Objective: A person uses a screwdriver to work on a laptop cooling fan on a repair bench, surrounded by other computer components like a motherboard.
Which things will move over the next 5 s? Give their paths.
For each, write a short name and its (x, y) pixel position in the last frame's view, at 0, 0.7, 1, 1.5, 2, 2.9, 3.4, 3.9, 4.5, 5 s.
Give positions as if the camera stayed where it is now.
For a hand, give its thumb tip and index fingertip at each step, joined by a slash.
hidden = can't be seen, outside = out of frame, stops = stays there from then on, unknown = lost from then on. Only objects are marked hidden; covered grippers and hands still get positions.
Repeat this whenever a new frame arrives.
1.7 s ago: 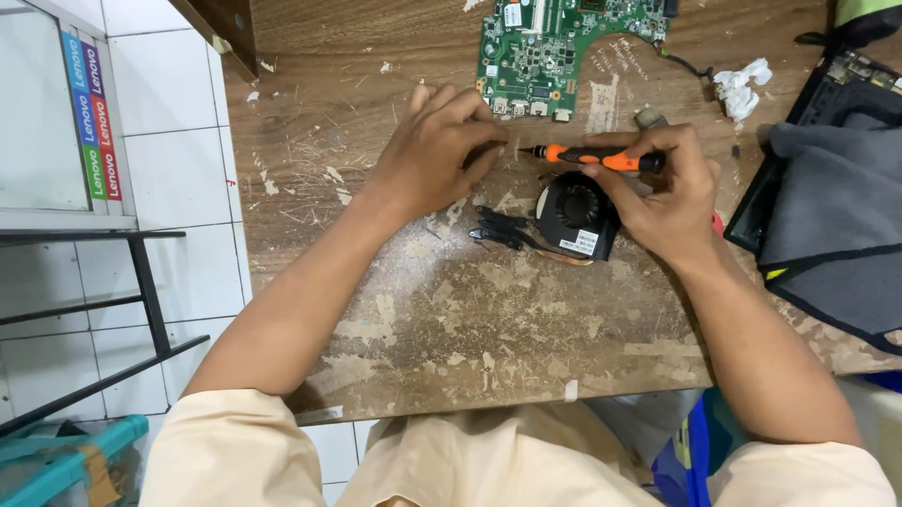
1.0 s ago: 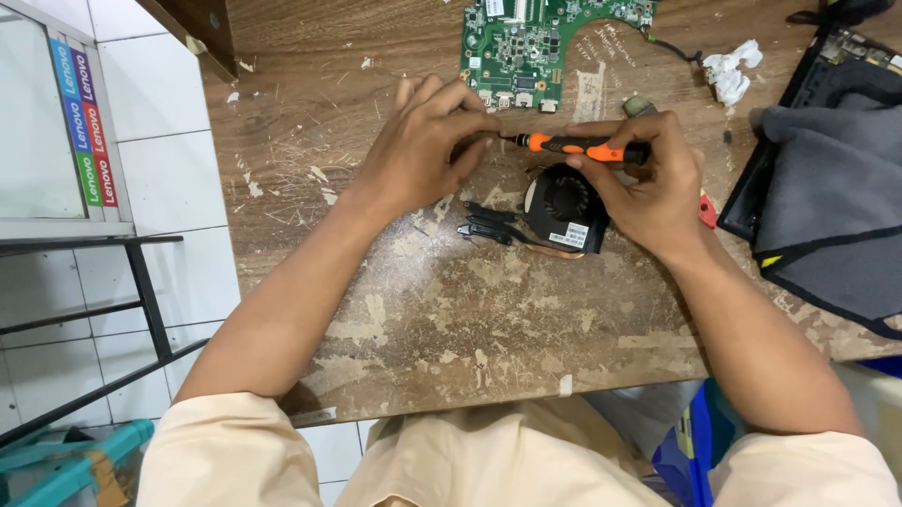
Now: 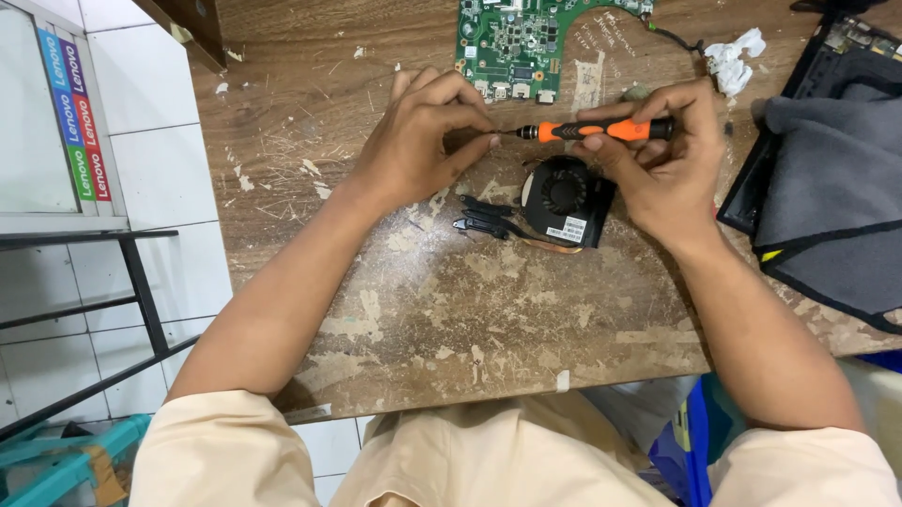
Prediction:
orange and black screwdriver: (592, 130) (611, 121) (608, 123) (607, 127) (609, 129) (620, 128) (579, 195) (561, 197) (534, 215) (545, 198)
left hand: (499, 149)/(494, 133) (512, 154)/(510, 137) (512, 164)/(508, 149) (513, 169)/(510, 155) (514, 166)/(508, 158) (529, 170)/(523, 162) (529, 186)/(527, 177) (526, 191)/(522, 182) (587, 248)/(579, 219) (580, 253)/(568, 204)
right hand: (594, 130)/(640, 119) (621, 113)/(660, 100) (619, 113)/(655, 101) (612, 119)/(644, 105) (612, 128)/(645, 106) (622, 124)/(676, 79) (570, 203)/(612, 149) (549, 208)/(574, 163) (547, 203)/(578, 204) (546, 216)/(554, 199)

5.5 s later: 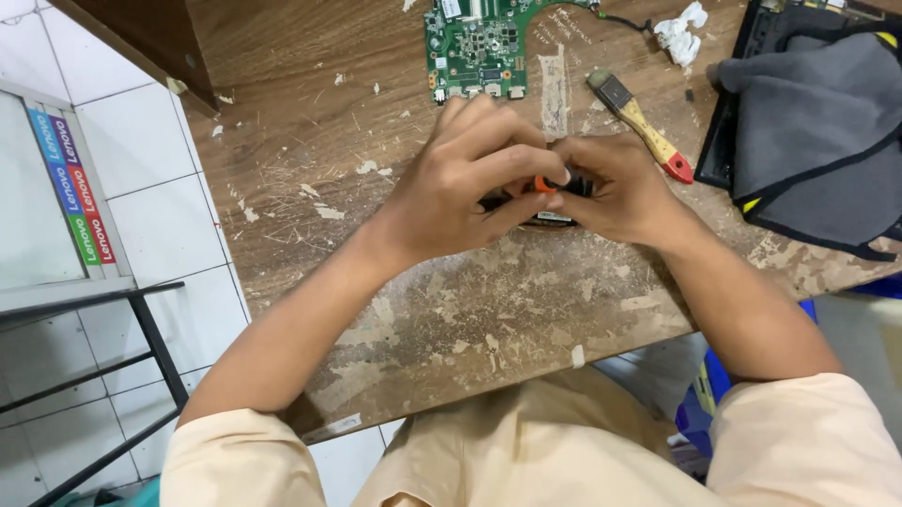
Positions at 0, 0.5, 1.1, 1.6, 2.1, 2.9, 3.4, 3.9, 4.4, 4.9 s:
orange and black screwdriver: (537, 186) (537, 192) (528, 190) (521, 196) (528, 183) (523, 168) (531, 171) (543, 181) (532, 171) (530, 176)
left hand: (562, 201)/(557, 173) (559, 198)/(572, 179) (564, 215)/(551, 179) (571, 225)/(550, 189) (572, 197)/(544, 191) (534, 172)/(538, 149) (537, 179)/(546, 150) (549, 189)/(554, 165) (543, 185)/(550, 148) (543, 185)/(544, 158)
right hand: (532, 193)/(538, 186) (538, 196)/(535, 180) (530, 187)/(562, 185) (527, 199)/(553, 189) (534, 176)/(559, 187) (527, 189)/(516, 184) (518, 190)/(522, 178) (520, 199)/(518, 193) (531, 187)/(517, 182) (523, 201)/(520, 194)

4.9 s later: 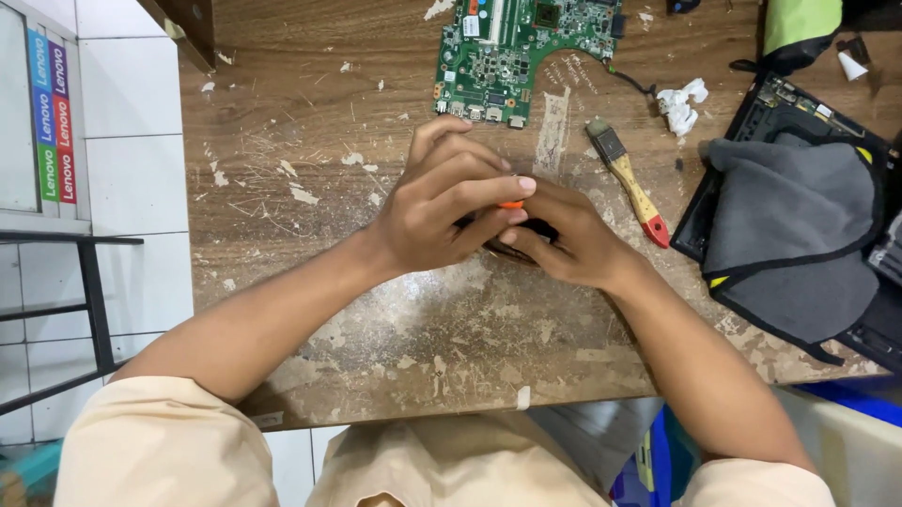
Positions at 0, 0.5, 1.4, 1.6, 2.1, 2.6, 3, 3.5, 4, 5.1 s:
left hand: (518, 216)/(525, 189) (512, 220)/(534, 183) (512, 229)/(538, 196) (511, 226)/(537, 193) (515, 96)/(542, 116) (605, 163)/(635, 163) (593, 170)/(638, 158) (595, 164)/(637, 148) (598, 158)/(637, 150) (601, 158)/(641, 148)
right hand: (497, 229)/(496, 222) (501, 218)/(501, 213) (508, 228)/(510, 213) (509, 221)/(508, 207) (498, 226)/(503, 205) (520, 225)/(526, 192) (520, 233)/(523, 198) (488, 239)/(512, 202) (495, 232)/(511, 194) (500, 227)/(511, 188)

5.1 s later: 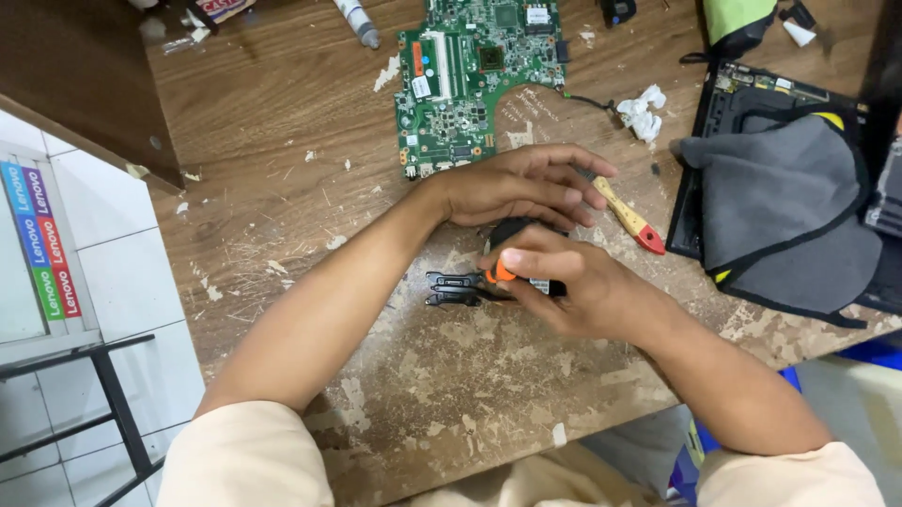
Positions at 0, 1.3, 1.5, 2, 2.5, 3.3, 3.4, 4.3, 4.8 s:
right hand: (495, 288)/(496, 259) (504, 287)/(511, 254) (497, 286)/(520, 249) (501, 290)/(510, 252) (504, 290)/(502, 265) (497, 291)/(495, 270) (494, 295)/(494, 282) (493, 287)/(503, 256) (493, 289)/(501, 256)

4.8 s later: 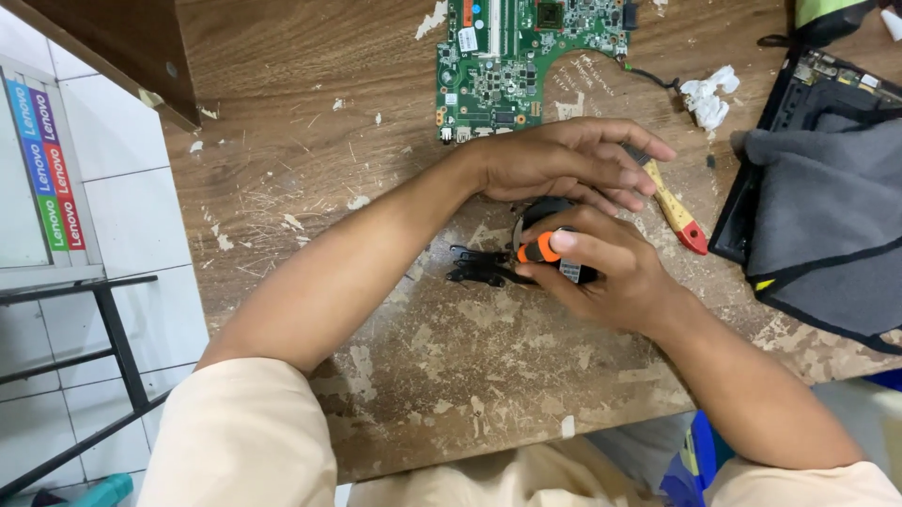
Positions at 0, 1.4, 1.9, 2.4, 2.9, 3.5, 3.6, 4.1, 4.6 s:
orange and black screwdriver: (540, 249) (554, 231) (537, 227) (726, 191) (799, 146) (799, 125) (804, 125) (802, 125) (807, 131)
left hand: (635, 180)/(670, 158) (631, 181)/(671, 159) (634, 178)/(671, 157) (628, 165)/(632, 179) (625, 189)/(642, 193) (625, 183)/(638, 187) (625, 183)/(639, 187) (626, 182)/(636, 184) (623, 184)/(633, 182)
right hand: (526, 272)/(547, 237) (531, 250)/(586, 236) (523, 239)/(555, 251) (734, 188)/(815, 177) (810, 135)/(900, 109) (811, 115)/(886, 88) (813, 114)/(890, 86) (808, 114)/(886, 84) (816, 118)/(899, 88)

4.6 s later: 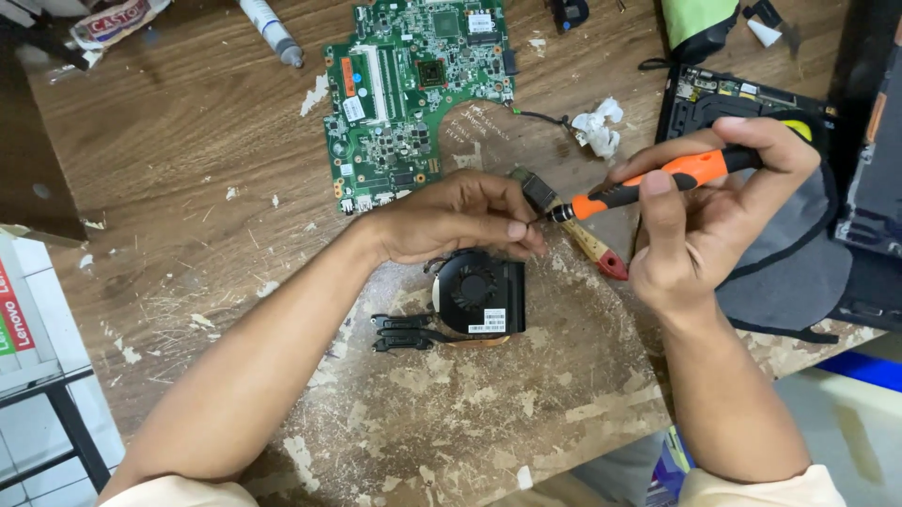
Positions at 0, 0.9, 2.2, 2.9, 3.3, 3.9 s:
orange and black screwdriver: (653, 184) (653, 191) (461, 272) (445, 286) (449, 280) (459, 252)
left hand: (515, 238)/(525, 234) (516, 235)/(533, 235) (495, 170)/(553, 199) (496, 168)/(553, 199) (503, 165)/(555, 191) (499, 166)/(559, 193)
right hand: (657, 172)/(722, 138) (661, 182)/(727, 152) (460, 284)/(482, 253) (462, 292)/(456, 267) (439, 296)/(440, 262) (459, 270)/(490, 230)

